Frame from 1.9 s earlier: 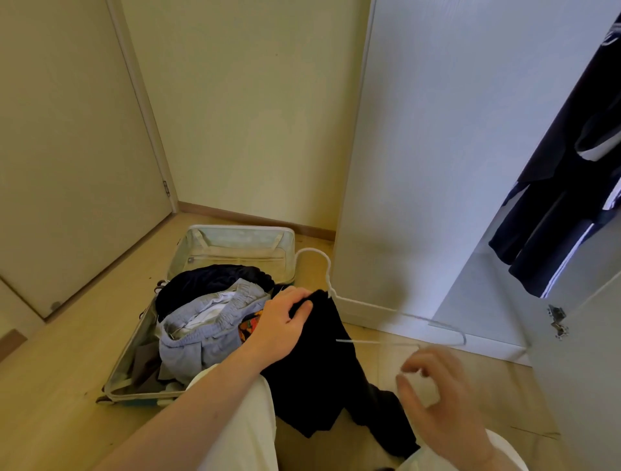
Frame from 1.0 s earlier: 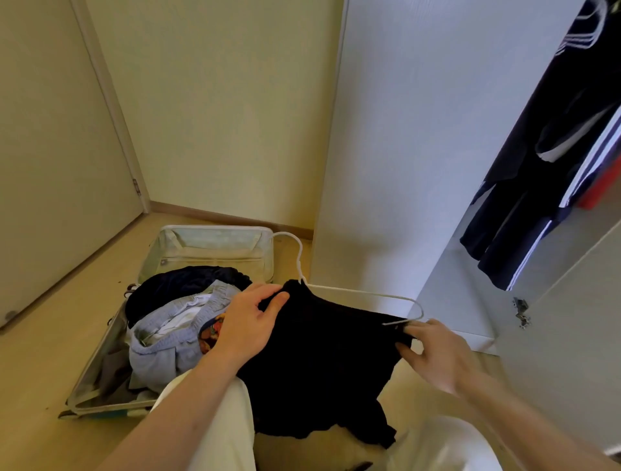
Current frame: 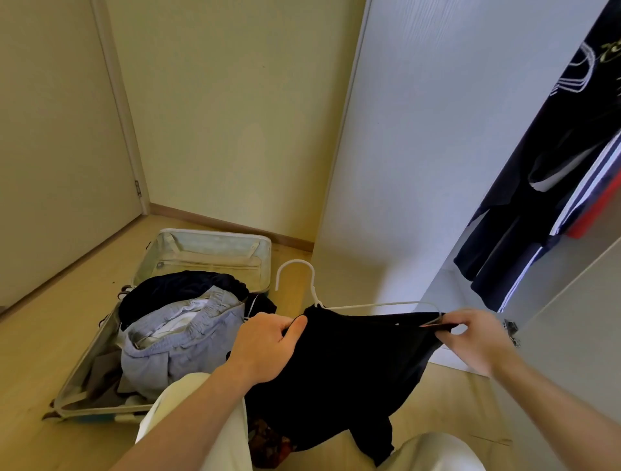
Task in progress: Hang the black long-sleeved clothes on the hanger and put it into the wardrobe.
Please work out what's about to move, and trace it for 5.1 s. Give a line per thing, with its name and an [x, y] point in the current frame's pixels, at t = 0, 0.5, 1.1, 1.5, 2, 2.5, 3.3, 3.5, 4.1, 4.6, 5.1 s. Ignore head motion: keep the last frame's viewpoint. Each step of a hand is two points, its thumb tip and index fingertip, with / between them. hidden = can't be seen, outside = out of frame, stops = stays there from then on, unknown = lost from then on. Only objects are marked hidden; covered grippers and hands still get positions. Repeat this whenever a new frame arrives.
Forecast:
black long-sleeved top with patterned sleeve: [335, 374] [339, 369] [305, 390] [314, 388] [381, 356] [442, 353] [475, 289] [471, 256] [530, 130] outside outside
white wire hanger: [320, 305] [313, 305] [300, 270] [314, 295] [372, 259] [471, 202] [519, 114] [507, 105] [520, 94] outside outside
left hand: [304, 316]/[279, 344] [300, 315]/[273, 345] [289, 332]/[277, 349] [296, 319]/[275, 346] [351, 279]/[321, 310] [429, 229]/[420, 288] [457, 177]/[467, 186] [468, 168]/[457, 177] [493, 121]/[494, 119] outside outside
right hand: [438, 332]/[429, 329] [447, 318]/[454, 320] [298, 315]/[291, 321] [346, 350]/[331, 323] [435, 306]/[433, 315] [486, 271]/[485, 294] [594, 257]/[591, 292] [583, 224]/[577, 264] [578, 131]/[611, 167] outside outside

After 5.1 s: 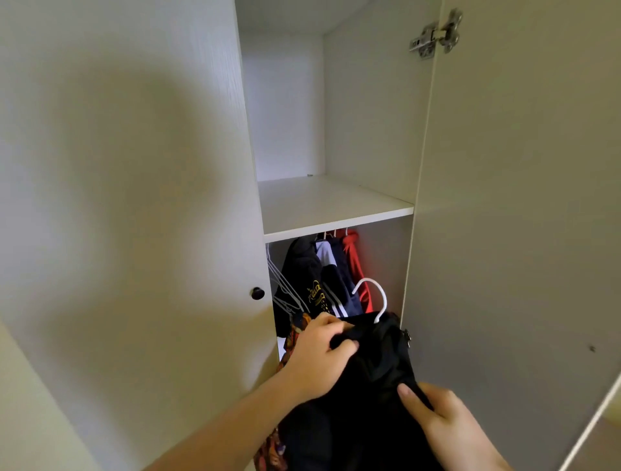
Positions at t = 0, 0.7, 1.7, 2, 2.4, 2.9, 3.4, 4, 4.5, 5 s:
black long-sleeved top with patterned sleeve: [354, 408] [339, 362] [364, 309] [355, 311] [336, 307] [326, 300] [328, 297] [328, 292] stops
white wire hanger: [382, 306] [363, 292] [345, 262] [321, 243] hidden hidden hidden hidden hidden hidden
white wire hanger: hidden hidden hidden hidden hidden hidden hidden [287, 300] [290, 290] [311, 308]
bunch of empty wire hangers: [283, 286] [286, 282] hidden hidden hidden [270, 286] [265, 285] [267, 283] [262, 286] [263, 287]
left hand: [356, 340]/[361, 340] [316, 309]/[315, 303] [278, 304]/[279, 312] [280, 298]/[292, 297] [285, 288]/[293, 293] [288, 300]/[295, 302] [285, 305]/[291, 302] [288, 306]/[296, 300] [283, 306]/[292, 299] [288, 297]/[290, 290]
right hand: [398, 385]/[397, 408] [372, 358]/[367, 377] [368, 311]/[361, 325] [336, 283]/[329, 293] [312, 264]/[308, 269] [307, 252]/[305, 259] [307, 266]/[308, 272] [285, 288]/[281, 282] [290, 277]/[282, 276] [322, 319]/[321, 320]

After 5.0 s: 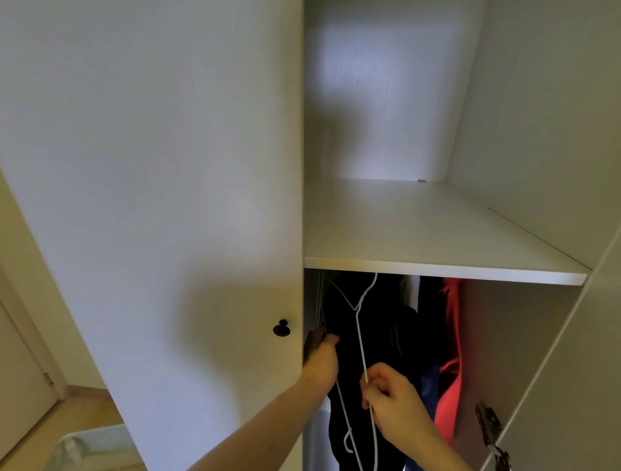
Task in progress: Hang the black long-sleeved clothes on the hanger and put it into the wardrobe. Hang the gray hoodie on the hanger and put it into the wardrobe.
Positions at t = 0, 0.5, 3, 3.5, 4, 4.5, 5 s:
white wire hanger: [354, 369] [357, 443] hidden hidden outside outside outside
white wardrobe door with black knob: [180, 272] [180, 272] hidden hidden outside stops
left hand: [334, 338]/[339, 329] [280, 463]/[292, 435] unknown
right hand: [366, 392]/[361, 395] outside unknown

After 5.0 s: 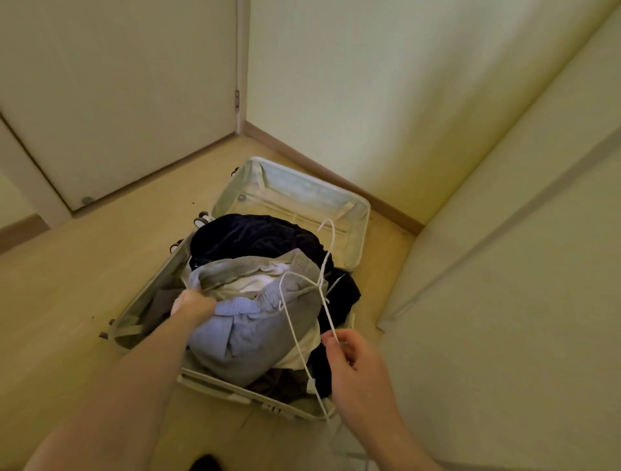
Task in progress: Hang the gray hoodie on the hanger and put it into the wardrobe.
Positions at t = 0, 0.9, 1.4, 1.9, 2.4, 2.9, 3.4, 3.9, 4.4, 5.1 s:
white wire hanger: [312, 320] outside hidden hidden outside outside outside outside outside outside
gray hoodie: [252, 316] [160, 468] outside outside outside outside outside outside outside outside
left hand: [210, 300]/[200, 290] outside unknown
right hand: [325, 332]/[317, 348] outside unknown

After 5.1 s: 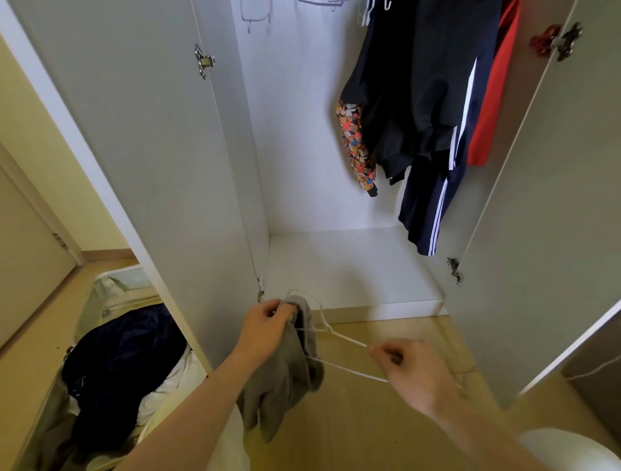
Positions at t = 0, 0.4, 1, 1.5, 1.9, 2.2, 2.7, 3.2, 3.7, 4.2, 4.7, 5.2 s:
white wire hanger: [335, 345] [346, 330] [336, 313] [334, 312] [329, 302] [319, 295] [323, 309] [328, 309] [314, 288] [324, 316] [327, 293] [325, 287]
gray hoodie: [281, 369] [303, 343] [294, 373] [305, 359] [311, 383] [320, 383] [332, 358] [340, 379] [332, 359] [336, 387] [334, 360] [335, 348]
left hand: [292, 301]/[296, 314] [308, 323]/[313, 309] [290, 294]/[292, 302] [285, 300]/[289, 306] [276, 297]/[283, 302] [272, 304]/[280, 311] [287, 313]/[288, 330] [295, 313]/[291, 337] [281, 302]/[281, 325] [296, 330]/[280, 358] [301, 317]/[291, 345] [297, 311]/[301, 331]
right hand: [369, 347]/[388, 377] [368, 331]/[387, 363] [352, 377]/[361, 392] [339, 401]/[334, 391] [381, 412]/[383, 414] [416, 344]/[423, 354] [443, 322]/[435, 307] [461, 305]/[462, 295] [458, 311]/[459, 305] [456, 321]/[451, 313] [319, 404]/[312, 394] [386, 309]/[393, 283]

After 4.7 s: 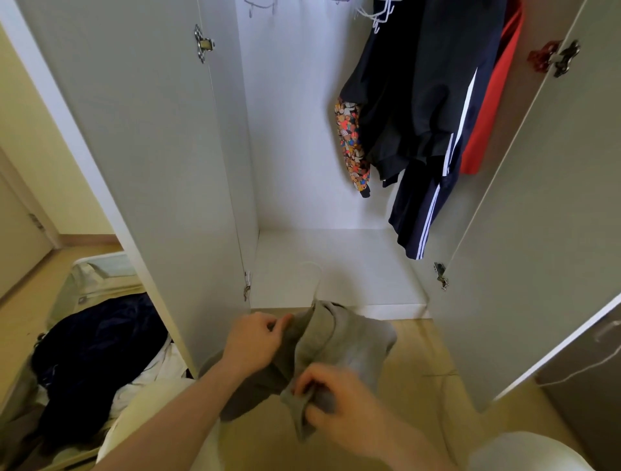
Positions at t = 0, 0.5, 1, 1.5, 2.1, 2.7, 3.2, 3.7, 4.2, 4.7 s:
white wire hanger: [316, 291] [316, 285] [333, 211] [399, 11] outside outside outside outside outside hidden
gray hoodie: [320, 359] [322, 347] [343, 314] [397, 193] [516, 40] [498, 12] outside outside outside outside
bunch of empty wire hangers: [380, 14] [380, 14] [380, 14] [380, 14] [380, 14] outside [357, 17] [321, 33] [304, 43] [312, 47]
left hand: [289, 314]/[277, 342] [286, 308]/[288, 328] [309, 228]/[310, 268] [377, 112]/[345, 131] outside outside outside outside outside outside
right hand: [303, 403]/[297, 393] [375, 310]/[384, 285] [410, 268]/[422, 282] [483, 167]/[512, 206] outside outside/[538, 23] outside outside outside outside

